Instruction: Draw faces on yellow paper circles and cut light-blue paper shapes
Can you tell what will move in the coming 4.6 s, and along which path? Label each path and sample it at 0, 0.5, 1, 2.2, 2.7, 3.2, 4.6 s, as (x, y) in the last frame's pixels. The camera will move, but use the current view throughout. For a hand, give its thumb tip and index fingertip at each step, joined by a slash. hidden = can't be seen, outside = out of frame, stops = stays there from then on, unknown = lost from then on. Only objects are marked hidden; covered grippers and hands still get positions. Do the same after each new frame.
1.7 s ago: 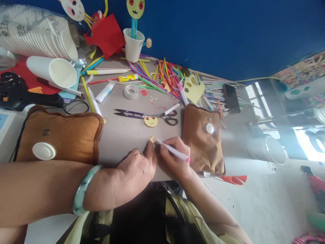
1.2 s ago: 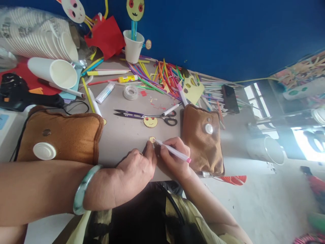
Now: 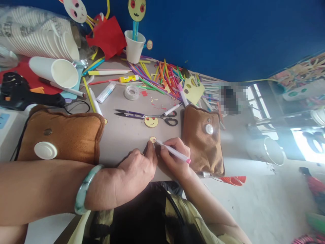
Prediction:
white marker with pink end: (174, 152) (174, 152) (174, 152) (183, 151) (186, 146) (187, 146) (183, 152)
left hand: (147, 166)/(156, 148) (146, 165)/(156, 147) (145, 165)/(156, 148) (145, 162)/(154, 150) (152, 159)/(148, 151) (154, 158)/(148, 151) (156, 159)/(148, 153)
right hand: (164, 146)/(165, 147) (164, 146)/(164, 148) (164, 146)/(165, 148) (173, 143)/(175, 143) (176, 144)/(178, 136) (173, 149)/(180, 139) (167, 153)/(168, 149)

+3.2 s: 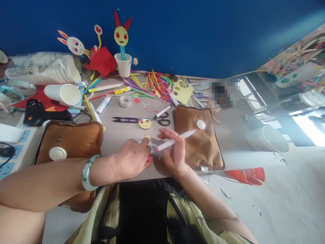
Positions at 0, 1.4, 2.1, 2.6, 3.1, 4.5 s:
white marker with pink end: (175, 140) (173, 146) (170, 146) (175, 147) (176, 151) (174, 155)
pink marker cap: (150, 159) (150, 157) (149, 157) (150, 151) stops
left hand: (150, 156)/(145, 151) (152, 157)/(145, 153) (148, 153)/(147, 150) (150, 148)/(146, 149) (149, 148)/(144, 153) (145, 150)/(142, 154)
right hand: (165, 145)/(166, 134) (160, 149)/(157, 144) (158, 148)/(155, 148) (160, 152)/(155, 145) (157, 152)/(152, 152) (155, 155)/(149, 155)

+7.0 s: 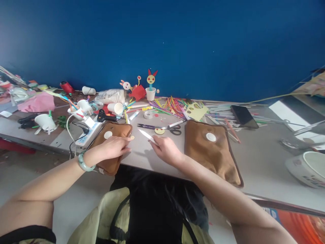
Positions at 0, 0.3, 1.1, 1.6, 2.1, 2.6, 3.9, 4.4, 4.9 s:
white marker with pink end: (148, 136) (143, 127) (134, 128) (136, 134) (152, 149) (161, 146) (170, 139) (173, 139) (174, 135)
small yellow paper circle: (133, 138) (130, 136) (130, 136) (130, 136) (131, 137) hidden hidden (132, 128) (132, 128)
small yellow paper circle: hidden hidden hidden hidden (148, 142) (158, 139) (163, 137) (164, 133) (166, 135)
left hand: (130, 148)/(130, 145) (124, 144)/(121, 149) (117, 140)/(111, 141) (116, 138)/(110, 140) (125, 145)/(125, 150) (127, 142)/(127, 147) (150, 143)/(159, 137) (153, 142)/(163, 138) (156, 140)/(165, 136)
right hand: (151, 142)/(150, 143) (146, 132)/(142, 132) (138, 132)/(134, 132) (140, 135)/(134, 133) (158, 146)/(148, 143) (168, 146)/(159, 140) (175, 142)/(167, 141) (175, 140)/(166, 140) (176, 139)/(166, 135)

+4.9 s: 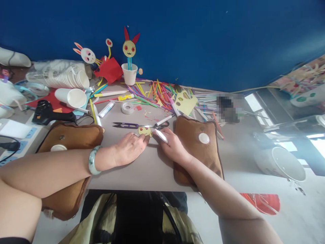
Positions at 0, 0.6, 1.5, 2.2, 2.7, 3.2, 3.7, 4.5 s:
white marker with pink end: (161, 136) (173, 130) (158, 140) (153, 125) (163, 125) (170, 125) (172, 132) (174, 137)
pink marker cap: hidden hidden hidden hidden hidden (166, 147) (185, 147) (194, 142)
yellow paper smiley face: (145, 131) (149, 129) (148, 128) (143, 119) stops
black-handled scissors: (154, 126) (158, 121) (157, 120) (159, 117) (156, 118) stops
white marker with black end: (163, 121) (159, 108) stops
right hand: (163, 141)/(152, 137) (165, 133)/(158, 128) (162, 143)/(151, 127) (155, 133)/(148, 117) (158, 130)/(159, 126) (169, 135)/(159, 126) (168, 133)/(164, 125) (165, 134)/(164, 136)

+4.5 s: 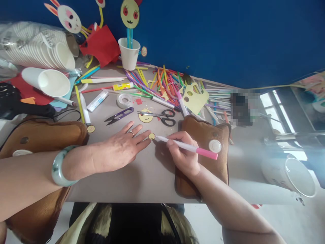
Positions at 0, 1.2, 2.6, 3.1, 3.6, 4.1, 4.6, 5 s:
white marker with pink end: (180, 144) (176, 145) stops
pink marker cap: (207, 154) (199, 154) (198, 155) (196, 157) (195, 157) (194, 156) (195, 156) (196, 155)
right hand: (169, 139)/(168, 141) (165, 140)/(167, 142) stops

